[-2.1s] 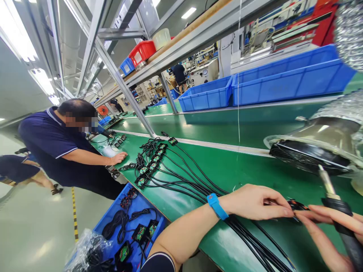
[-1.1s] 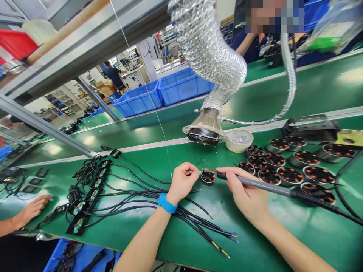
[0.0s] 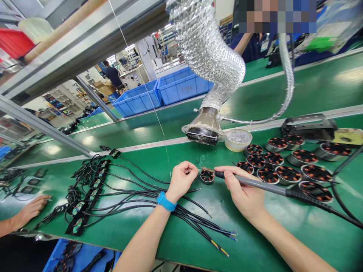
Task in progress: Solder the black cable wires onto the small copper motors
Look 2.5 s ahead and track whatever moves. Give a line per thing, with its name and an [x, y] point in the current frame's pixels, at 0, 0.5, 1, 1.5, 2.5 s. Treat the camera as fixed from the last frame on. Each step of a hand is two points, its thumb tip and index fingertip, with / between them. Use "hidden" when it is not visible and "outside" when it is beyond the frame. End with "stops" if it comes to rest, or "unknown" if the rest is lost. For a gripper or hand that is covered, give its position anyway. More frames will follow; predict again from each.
gray soldering iron: [251, 183] [222, 183] [216, 183] [218, 181] [216, 179]
right hand: [225, 170]/[216, 170] [209, 171]/[200, 162] [205, 172]/[196, 161] [206, 173]/[197, 161] [205, 174]/[199, 159]

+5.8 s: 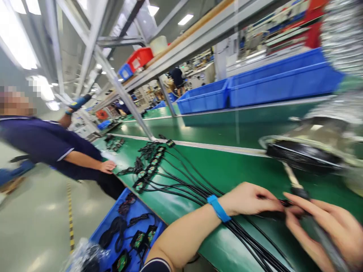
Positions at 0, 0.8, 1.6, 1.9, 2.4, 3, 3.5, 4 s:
gray soldering iron: [315, 227] [362, 256] outside outside outside [323, 236] [324, 229] [332, 231]
small copper motor: [284, 206] [297, 215] [298, 216] [298, 216] [298, 216] [297, 215] [302, 215] [311, 221]
left hand: [285, 210]/[283, 212] [300, 216]/[288, 219] [299, 216]/[287, 219] [298, 215]/[286, 218] [300, 216]/[287, 219] [301, 216]/[288, 219] [275, 203]/[267, 206] [288, 195]/[286, 196]
right hand: [284, 212]/[284, 193] [314, 220]/[318, 202] outside/[352, 257] outside/[347, 253] outside/[345, 237] [296, 222]/[293, 195] [298, 220]/[295, 198] [305, 223]/[306, 199]

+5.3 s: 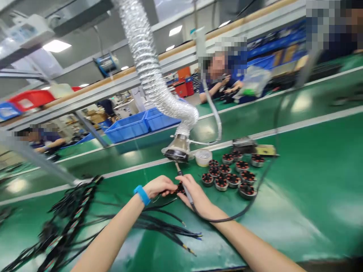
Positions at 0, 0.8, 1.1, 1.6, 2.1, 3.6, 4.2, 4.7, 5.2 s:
gray soldering iron: [185, 188] [184, 191] [183, 191] [180, 188] [180, 189] [179, 192] [178, 195] [197, 188] [210, 184]
small copper motor: [180, 189] [175, 188] [175, 189] [175, 190] [175, 191] hidden hidden [170, 173] [170, 173]
black cable: hidden hidden hidden [123, 188] [122, 188] [118, 191] [121, 197] [123, 197] [131, 197]
left hand: [181, 187]/[174, 192] [180, 193]/[174, 198] [179, 191]/[173, 196] [175, 190]/[173, 196] [173, 189]/[171, 196] [170, 192]/[170, 196] [171, 190]/[170, 196] [166, 173]/[166, 177] [152, 176]/[150, 166]
right hand: [181, 193]/[176, 179] [181, 196]/[172, 183] [179, 191]/[169, 182] [177, 188]/[169, 180] [176, 188]/[169, 179] [173, 190]/[167, 182] [176, 191]/[168, 187] [192, 183]/[188, 174] [207, 183]/[202, 174]

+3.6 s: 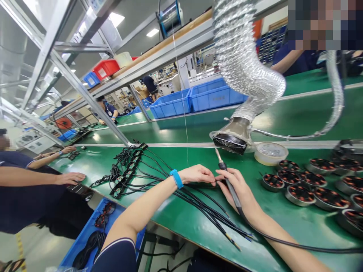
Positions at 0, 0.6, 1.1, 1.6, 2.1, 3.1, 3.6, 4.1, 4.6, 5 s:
gray soldering iron: [230, 186] [228, 189] [262, 191] [283, 192] [244, 194] [245, 197] [246, 191] [246, 190] [246, 188] [244, 185]
small copper motor: [273, 182] [273, 182] [273, 182] [271, 182] [233, 184] [231, 191] [231, 186] [231, 186] [229, 184] [229, 181]
black cable: [161, 163] [163, 169] [164, 170] [171, 172] stops
black cable: hidden hidden [163, 176] [163, 176] [163, 176] [168, 175] [171, 175] [170, 174] [167, 176] [164, 175]
left hand: [218, 182]/[214, 186] [219, 180]/[215, 186] [214, 161]/[211, 165] [196, 159]/[195, 149] [224, 177]/[219, 184] [231, 180]/[224, 186] [227, 180]/[223, 187] [225, 171]/[222, 178] [217, 187]/[212, 186] [217, 176]/[216, 175]
right hand: [221, 181]/[216, 171] [224, 183]/[216, 176] [253, 183]/[250, 171] [276, 189]/[268, 176] [241, 193]/[232, 181] [234, 201]/[234, 182] [233, 191]/[234, 178] [232, 188]/[233, 177] [229, 185]/[233, 175] [229, 183]/[233, 173]

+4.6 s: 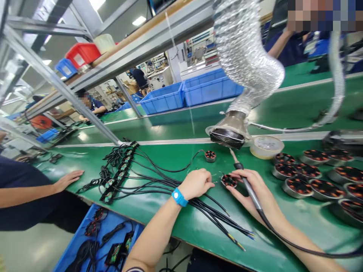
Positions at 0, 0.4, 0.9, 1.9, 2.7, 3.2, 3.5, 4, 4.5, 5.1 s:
gray soldering iron: [247, 185] [245, 182] [242, 180] [232, 178] [245, 184] [254, 186] [256, 184] [260, 184] [244, 183] [227, 178]
small copper motor: [229, 181] [228, 178] [225, 181] [226, 179] [225, 178] stops
left hand: [216, 184]/[210, 183] [217, 174]/[215, 173] [219, 177]/[219, 178] [222, 182]/[213, 186] [214, 170]/[212, 173] [214, 169]/[211, 172] [213, 170]/[211, 172] [213, 170]/[212, 172] [213, 169]/[212, 172] [214, 172]/[214, 176]
right hand: [229, 183]/[233, 172] [229, 180]/[233, 170] [224, 176]/[227, 167] [220, 171]/[220, 163] [233, 174]/[228, 166] [237, 174]/[230, 176] [236, 174]/[230, 174] [240, 174]/[234, 174] [228, 172]/[223, 167] [219, 172]/[213, 163]

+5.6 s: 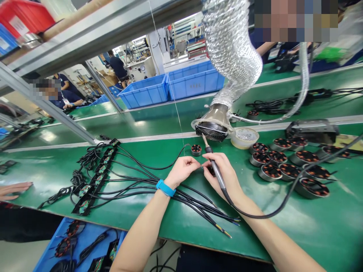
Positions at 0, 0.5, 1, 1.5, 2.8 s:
gray soldering iron: [216, 169] [219, 168] [234, 173] [244, 181] [214, 173]
right hand: [207, 167]/[203, 157] [207, 167]/[205, 154] [220, 163]/[216, 160] [226, 167]/[218, 173] [206, 167]/[201, 155]

